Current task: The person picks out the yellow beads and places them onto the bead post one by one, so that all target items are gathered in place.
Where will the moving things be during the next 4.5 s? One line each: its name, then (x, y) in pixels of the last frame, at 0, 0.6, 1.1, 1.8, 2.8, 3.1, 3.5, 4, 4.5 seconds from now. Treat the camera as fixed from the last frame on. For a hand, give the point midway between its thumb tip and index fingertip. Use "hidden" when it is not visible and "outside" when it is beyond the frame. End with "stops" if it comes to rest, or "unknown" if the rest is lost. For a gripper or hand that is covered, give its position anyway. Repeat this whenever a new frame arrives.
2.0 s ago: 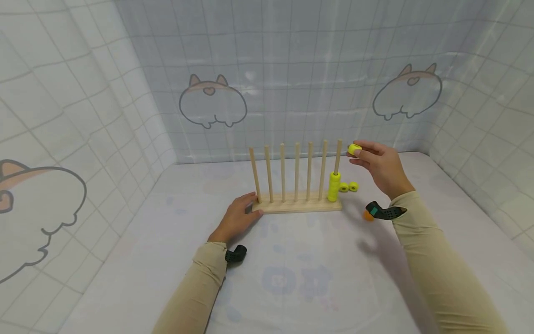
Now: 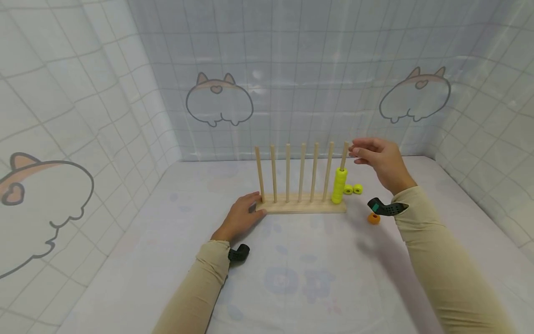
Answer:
right hand: (347, 146) (356, 167) (356, 174) (352, 185) (351, 188) (351, 188) (351, 186) (357, 182) (357, 178)

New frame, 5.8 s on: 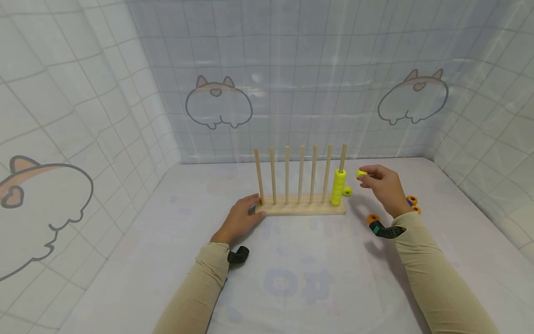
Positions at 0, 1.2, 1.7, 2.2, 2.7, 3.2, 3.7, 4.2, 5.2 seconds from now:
yellow bead: (361, 174) (358, 165) (354, 154) (353, 146) (352, 140) (347, 139) (346, 140) (344, 145) (342, 168)
right hand: (353, 172) (351, 163) (348, 152) (346, 144) (344, 138) (340, 137) (338, 138) (338, 143) (347, 158)

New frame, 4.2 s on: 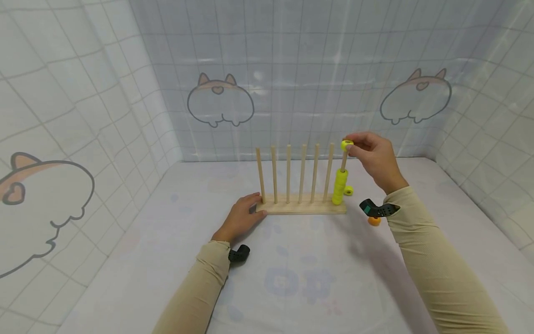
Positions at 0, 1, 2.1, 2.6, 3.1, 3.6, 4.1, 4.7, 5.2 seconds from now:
yellow bead: (346, 145) (343, 167) stops
yellow bead: (349, 191) (349, 191) (349, 191) (347, 188) (349, 185) (350, 184) (354, 182) (355, 178) (357, 176)
right hand: (340, 142) (348, 158) (342, 186) (341, 189) (344, 185) (345, 184) (347, 182) (348, 178) (349, 173)

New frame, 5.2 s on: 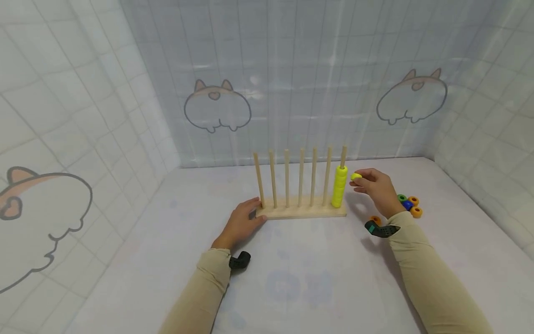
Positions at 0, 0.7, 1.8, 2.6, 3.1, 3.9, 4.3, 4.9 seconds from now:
yellow bead: (356, 177) (356, 171) (356, 162) (353, 154) (353, 151) (352, 144) (351, 141) (349, 141)
right hand: (348, 175) (348, 168) (347, 160) (346, 153) (345, 149) (345, 143) (344, 140) (341, 140)

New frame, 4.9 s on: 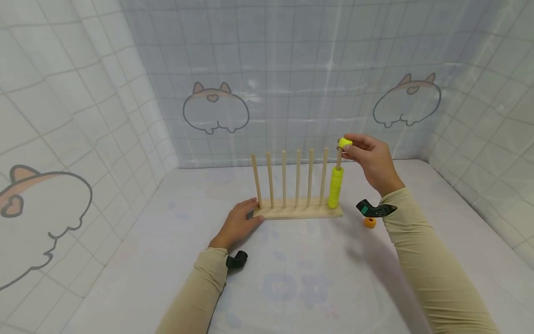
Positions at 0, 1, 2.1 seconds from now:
yellow bead: (345, 143) (342, 146) (338, 164)
right hand: (337, 142) (335, 144) (338, 153)

